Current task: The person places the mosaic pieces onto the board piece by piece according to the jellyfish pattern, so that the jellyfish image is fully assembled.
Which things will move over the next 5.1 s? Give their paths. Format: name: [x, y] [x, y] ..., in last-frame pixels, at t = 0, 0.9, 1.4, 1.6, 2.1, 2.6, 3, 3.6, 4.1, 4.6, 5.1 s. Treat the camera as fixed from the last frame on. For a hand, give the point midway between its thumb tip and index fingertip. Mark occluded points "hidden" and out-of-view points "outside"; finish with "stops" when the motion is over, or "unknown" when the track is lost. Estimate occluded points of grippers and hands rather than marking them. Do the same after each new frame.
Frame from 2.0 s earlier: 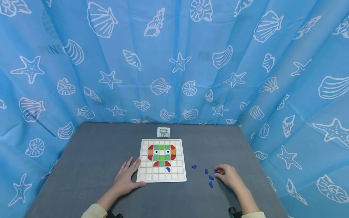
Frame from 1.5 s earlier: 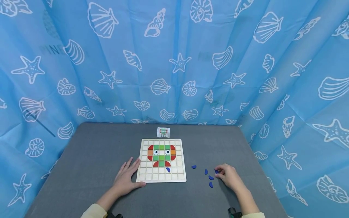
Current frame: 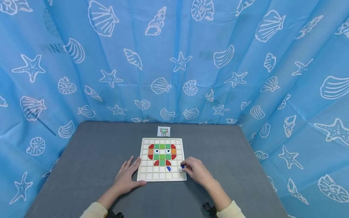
blue half-round mosaic piece: [183, 167] [169, 174] stops
blue half-round mosaic piece: [212, 177] [212, 177] [212, 177] [212, 177] [212, 177] [211, 176] [211, 176] [214, 173] [213, 171] [198, 165] [182, 163]
right hand: [185, 168] [171, 176] [170, 176] [171, 176] [185, 173] [208, 174] [212, 177] [217, 175] [215, 172] [200, 166] [183, 165]

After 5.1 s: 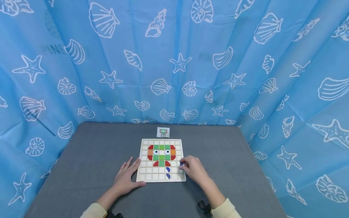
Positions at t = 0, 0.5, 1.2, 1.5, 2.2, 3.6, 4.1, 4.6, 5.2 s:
blue half-round mosaic piece: [182, 163] [164, 167] [162, 168] stops
blue half-round mosaic piece: [194, 166] [194, 166] [194, 166] [194, 166] hidden [194, 164] [182, 165] [167, 171] [162, 175]
right hand: [182, 165] [165, 169] [163, 170] [162, 171] [178, 165] [195, 165] [183, 166] [168, 172] [163, 177]

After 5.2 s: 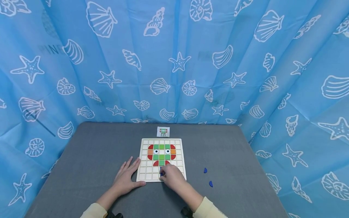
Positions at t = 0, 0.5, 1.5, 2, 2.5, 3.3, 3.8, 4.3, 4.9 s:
blue half-round mosaic piece: [205, 170] [205, 170] [205, 170] [205, 170] [198, 165] [171, 163] [157, 164] [155, 167] [155, 169]
right hand: [163, 177] [165, 176] [204, 168] [207, 171] [200, 166] [170, 165] [157, 168] [157, 169] [166, 165]

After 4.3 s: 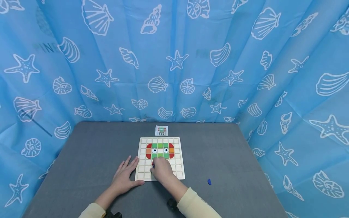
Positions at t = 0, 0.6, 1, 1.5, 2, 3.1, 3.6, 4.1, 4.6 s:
blue half-round mosaic piece: [209, 182] [209, 182] [209, 182] [209, 181] [210, 180] [211, 176] [198, 170] [186, 167] [170, 167]
right hand: [155, 168] [164, 164] [166, 166] [194, 169] [212, 183] [212, 178] [200, 171] [187, 168] [172, 167]

